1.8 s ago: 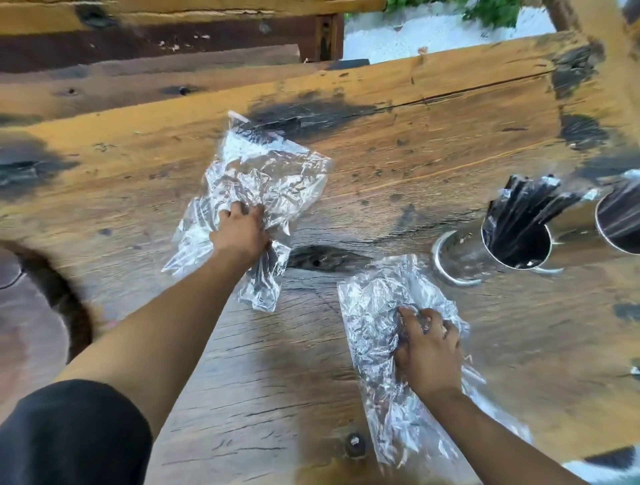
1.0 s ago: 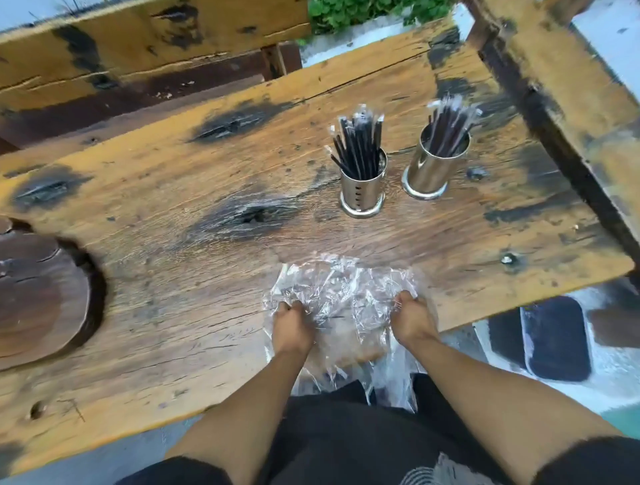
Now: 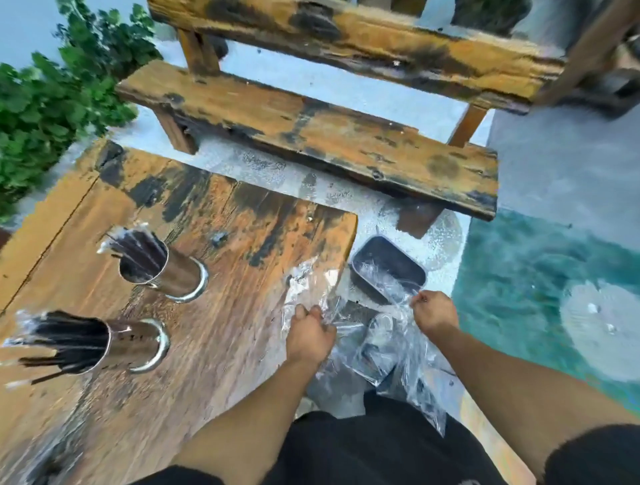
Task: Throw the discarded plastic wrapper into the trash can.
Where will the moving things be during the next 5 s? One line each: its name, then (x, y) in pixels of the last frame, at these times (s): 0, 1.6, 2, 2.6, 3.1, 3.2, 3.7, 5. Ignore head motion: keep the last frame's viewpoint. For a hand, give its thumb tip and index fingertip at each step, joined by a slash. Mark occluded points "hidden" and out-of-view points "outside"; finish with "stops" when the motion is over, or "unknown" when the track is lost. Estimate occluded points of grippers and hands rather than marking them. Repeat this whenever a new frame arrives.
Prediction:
clear plastic wrapper: (322, 320) (375, 279) (372, 275) (378, 265) (377, 258) (377, 258) (380, 260) hidden
clear plastic wrapper: (405, 340) (392, 300) (394, 294) (396, 285) (391, 279) (391, 279) (391, 283) hidden
left hand: (328, 323)/(320, 317) (378, 272)/(378, 265) (368, 277)/(368, 271) (370, 259)/(370, 262) (386, 262)/(390, 270) (386, 263)/(390, 271) (378, 262)/(380, 270) (339, 267)/(338, 279)
right hand: (420, 306)/(413, 310) (398, 279)/(396, 281) unknown

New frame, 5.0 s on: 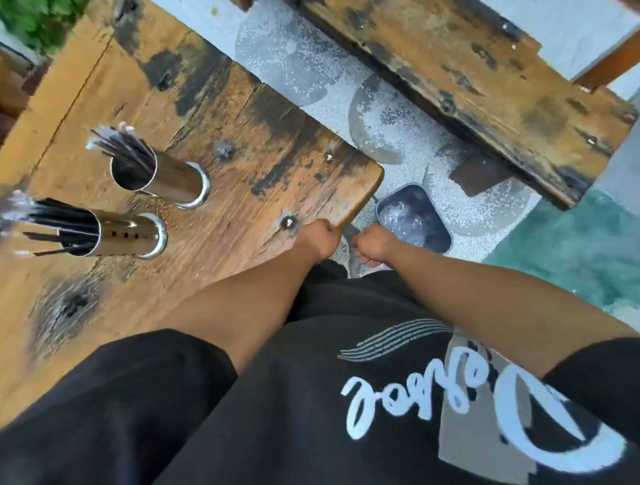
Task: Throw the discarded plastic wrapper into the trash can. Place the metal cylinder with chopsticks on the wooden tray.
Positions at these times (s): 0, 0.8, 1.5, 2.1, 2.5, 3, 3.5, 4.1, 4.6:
perforated metal cylinder with black chopsticks: (105, 233) (105, 233) (105, 233) (104, 229) (105, 245) (96, 274) (93, 349) (87, 462) outside
metal cylinder with brown chopsticks: (155, 175) (155, 175) (155, 175) (149, 169) (144, 178) (126, 207) (104, 274) (76, 388) outside
left hand: (333, 229)/(330, 239) (192, 302)/(198, 307) (139, 250)/(111, 267) (140, 233)/(113, 235) (141, 246)/(116, 251) (136, 269)/(106, 278) (137, 334)/(111, 349) (124, 438)/(97, 461) outside
right hand: (358, 243)/(357, 252) (241, 253)/(249, 260) (171, 206)/(188, 167) (150, 202)/(175, 168) (155, 213)/(169, 182) (147, 241)/(151, 199) (133, 303)/(125, 261) (106, 411)/(98, 359) outside/(75, 458)

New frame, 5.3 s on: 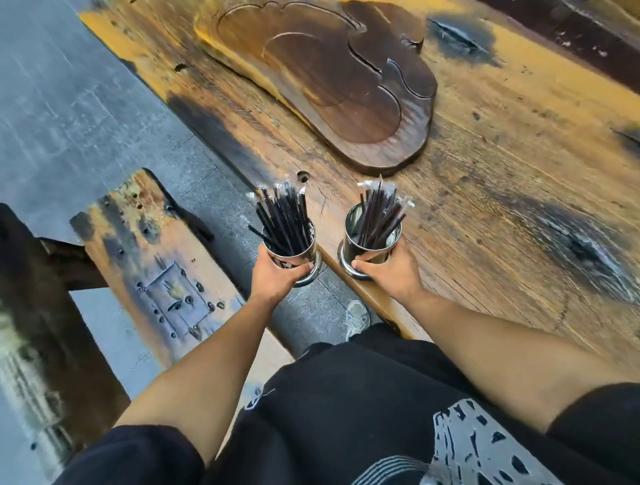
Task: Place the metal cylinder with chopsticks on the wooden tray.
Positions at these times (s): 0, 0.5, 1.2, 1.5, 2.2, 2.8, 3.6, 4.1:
perforated metal cylinder with black chopsticks: (291, 245) (255, 198) (228, 129) (233, 113) (220, 50) (237, 16) (285, 11) (287, 18)
metal cylinder with brown chopsticks: (370, 237) (322, 198) (273, 140) (280, 112) (257, 56) (272, 33) (324, 41) (325, 52)
left hand: (313, 267)/(282, 245) (272, 219)/(247, 199) (234, 147)/(221, 128) (239, 132)/(227, 114) (217, 66)/(214, 43) (234, 36)/(233, 10) (282, 23)/(284, 8) (284, 29)/(286, 21)
right hand: (353, 260)/(377, 235) (306, 220)/(334, 198) (249, 154)/(289, 134) (258, 128)/(293, 110) (232, 62)/(259, 60) (248, 39)/(276, 36) (300, 41)/(329, 48) (299, 50)/(335, 58)

